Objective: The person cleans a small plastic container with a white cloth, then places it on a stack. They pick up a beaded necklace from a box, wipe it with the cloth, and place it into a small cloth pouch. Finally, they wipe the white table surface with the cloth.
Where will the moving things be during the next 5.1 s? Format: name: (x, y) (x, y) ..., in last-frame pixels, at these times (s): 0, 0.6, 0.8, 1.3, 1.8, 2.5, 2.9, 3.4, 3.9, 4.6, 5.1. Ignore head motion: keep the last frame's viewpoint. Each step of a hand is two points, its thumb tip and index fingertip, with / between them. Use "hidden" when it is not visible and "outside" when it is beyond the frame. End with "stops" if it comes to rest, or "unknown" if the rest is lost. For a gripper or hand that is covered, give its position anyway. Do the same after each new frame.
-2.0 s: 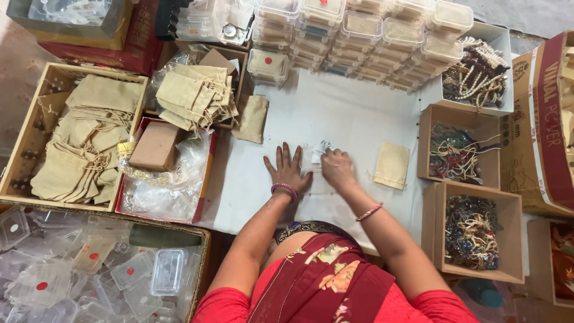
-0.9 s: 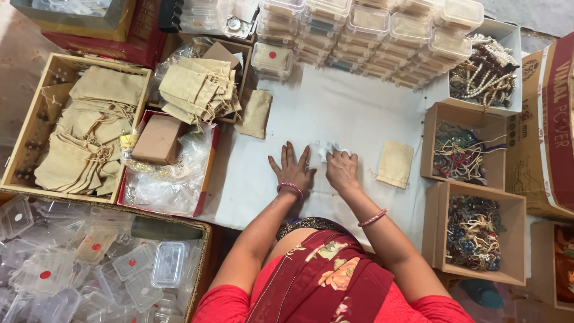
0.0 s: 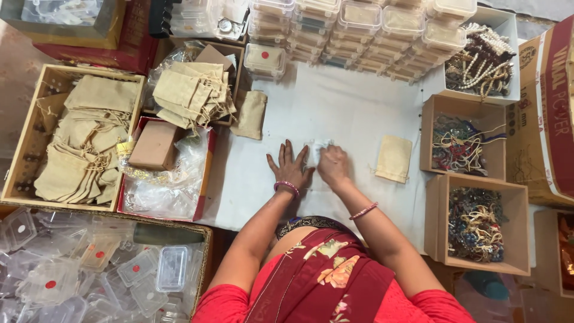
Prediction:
white wiping cloth: (320, 147) (312, 152) (310, 172) (315, 167) (314, 168) (331, 160) (319, 180) (354, 161) (318, 167) (327, 130) (327, 134)
left hand: (312, 169)/(305, 146) (312, 169)/(301, 145) (310, 170)/(295, 144) (306, 159)/(301, 145) (305, 160)/(303, 147) (313, 165)/(301, 151) (313, 165)/(300, 152) (311, 169)/(305, 155) (309, 144)/(310, 137) (303, 144)/(318, 140) (307, 147)/(319, 145)
right hand: (323, 159)/(321, 153) (320, 161)/(315, 153) (315, 172)/(304, 166) (316, 171)/(312, 167) (316, 178)/(310, 174) (321, 169)/(325, 164) (317, 164)/(319, 164) (361, 149)/(361, 147) (315, 177)/(312, 168) (325, 143)/(324, 128) (326, 148)/(326, 139)

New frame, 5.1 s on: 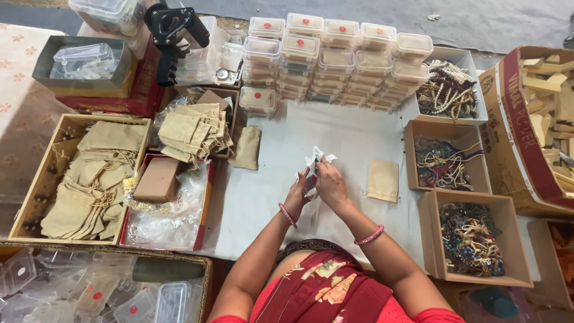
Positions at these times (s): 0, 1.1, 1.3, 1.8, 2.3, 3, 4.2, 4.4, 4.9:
clear plastic container with red sticker: (308, 174) (300, 173) (301, 171) (295, 171) (297, 170) (297, 174) (294, 183) (297, 180) (292, 185)
white wiping cloth: (317, 159) (310, 170) (323, 158) (295, 177) (299, 180) (300, 169) (315, 173) (307, 186) (315, 165)
left hand: (300, 172)/(312, 170) (293, 171)/(301, 161) (299, 169)/(304, 160) (268, 161)/(297, 153) (281, 161)/(298, 155) (279, 165)/(301, 158) (281, 172)/(294, 169) stops
right hand: (318, 172)/(318, 163) (312, 181)/(314, 174) (321, 170)/(323, 164) (293, 192)/(291, 187) (299, 193)/(293, 191) (304, 180)/(299, 174) (311, 188)/(303, 177) (292, 202)/(298, 181) (298, 185)/(303, 166)

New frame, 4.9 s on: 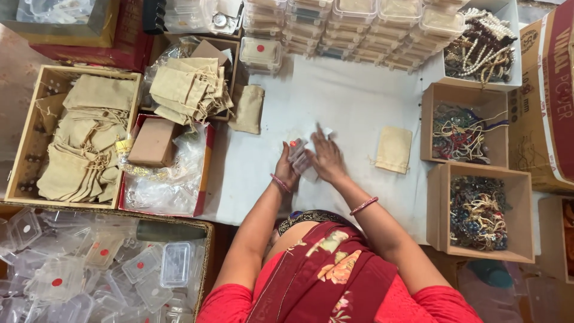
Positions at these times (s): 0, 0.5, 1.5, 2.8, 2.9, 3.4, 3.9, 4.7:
clear plastic container with red sticker: (298, 154) (304, 146) (310, 144) (318, 144) (319, 140) (307, 135) (330, 141) (304, 131)
white wiping cloth: (323, 135) (312, 143) (316, 147) (317, 150) (319, 142) (325, 123) (321, 121) (311, 135)
left hand: (283, 142)/(302, 139) (293, 140)/(309, 140) (287, 139)/(309, 135) (300, 139)/(321, 140) (302, 138)/(319, 135) (312, 139)/(283, 122) (314, 132)/(317, 115) (300, 138)/(299, 123)
right hand: (304, 155)/(310, 135) (302, 170)/(304, 148) (304, 174)/(312, 145) (304, 181)/(309, 153) (303, 176)/(306, 150) (327, 127)/(329, 123) (313, 139)/(320, 116) (311, 155)/(309, 146)

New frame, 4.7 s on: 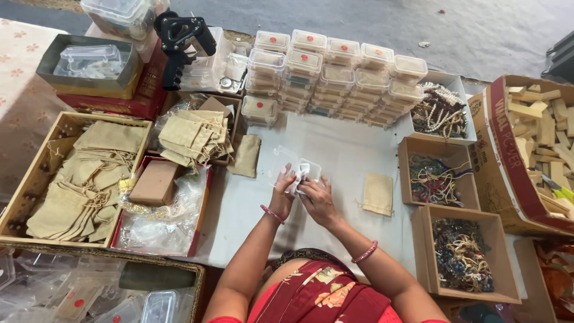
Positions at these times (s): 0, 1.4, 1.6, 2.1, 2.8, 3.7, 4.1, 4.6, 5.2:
clear plastic container with red sticker: (295, 171) (299, 184) (300, 186) (303, 194) (280, 173) stops
white wiping cloth: (302, 174) (299, 195) (305, 191) (348, 162) (361, 165) stops
beige drawstring pouch: (378, 194) (378, 194) (378, 194) (378, 194) (357, 205) (324, 192) (324, 189) (327, 188) (323, 204)
left hand: (292, 177)/(291, 164) (290, 176)/(306, 183) (296, 183)/(304, 184) (299, 187)/(300, 186) (277, 173)/(246, 155) (308, 211)/(306, 207) (314, 209)/(314, 209) (316, 211)/(318, 205) (315, 217)/(318, 207)
right hand: (301, 193)/(300, 184) (306, 206)/(296, 200) (310, 203)/(302, 195) (350, 168)/(358, 161) (369, 194)/(367, 192) (344, 211)/(342, 211) (334, 219)/(325, 208) (335, 213)/(329, 205) (329, 216)/(328, 214)

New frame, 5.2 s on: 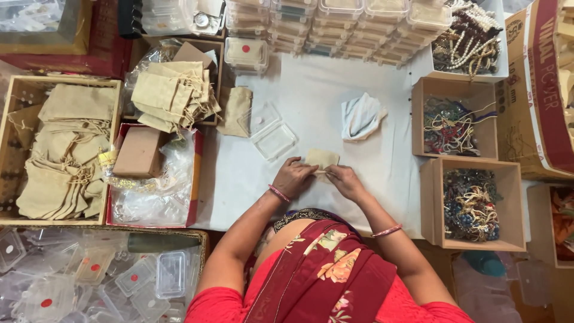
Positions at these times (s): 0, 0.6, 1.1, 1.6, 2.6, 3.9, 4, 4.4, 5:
clear plastic container with red sticker: (271, 133) (271, 133) (271, 133) (271, 133) (283, 147) (282, 149) (282, 150) (260, 99) outside
beige drawstring pouch: (322, 162) (328, 165) (310, 149) (274, 138) (283, 150) (282, 150) (282, 151) (261, 100) outside
left hand: (313, 176)/(316, 165) (318, 161)/(322, 151) (301, 157)/(302, 150) (270, 153)/(267, 148) (279, 161)/(273, 158) (280, 159)/(263, 138) (276, 159)/(257, 140) (251, 102)/(244, 91) outside
right hand: (328, 173)/(327, 171) (333, 158)/(332, 153) (318, 153)/(318, 148) (291, 138)/(284, 136) (307, 126)/(304, 115) (293, 179)/(293, 154) (294, 176)/(299, 149) (299, 176)/(304, 151) (301, 169)/(301, 151)

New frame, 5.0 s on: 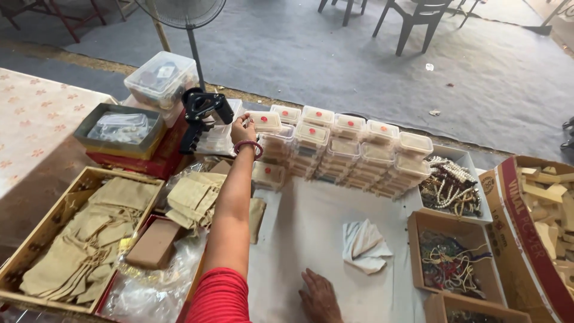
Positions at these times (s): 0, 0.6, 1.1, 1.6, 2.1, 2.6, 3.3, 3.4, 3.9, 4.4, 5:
clear plastic container with red sticker: (263, 121) (274, 127) (277, 124) (277, 124) (277, 124) (277, 124) (277, 124) (277, 124) (277, 124) hidden hidden
white wiping cloth: (365, 246) (365, 246) (365, 246) (353, 248) (376, 280) (378, 298) (378, 298) (378, 298) (378, 298) (382, 296) (390, 283)
beige drawstring pouch: (264, 122) (274, 128) (277, 125) (277, 125) (277, 125) (277, 125) (277, 125) (277, 125) (277, 125) hidden hidden
beaded necklace with red cord: hidden hidden hidden hidden hidden (439, 264) (452, 254) (463, 253) (332, 291) (314, 291) (324, 266)
left hand: (252, 119)/(247, 114) (259, 122)/(260, 117) (278, 195)/(278, 189) (272, 267)/(271, 263) (273, 268)/(273, 265) (277, 271)/(274, 266) (279, 271)/(276, 268) (280, 271)/(277, 268) (283, 260)/(280, 255) (287, 268)/(282, 260) (285, 269)/(280, 265)
right hand: (302, 293)/(305, 274) (300, 297)/(301, 285) (303, 290)/(304, 279) (348, 270)/(338, 257) (372, 301)/(370, 278) (443, 271)/(433, 262) (473, 245)/(472, 241) (486, 236)/(488, 235) (357, 264)/(359, 247) (340, 282)/(348, 273) (430, 261)/(431, 262)

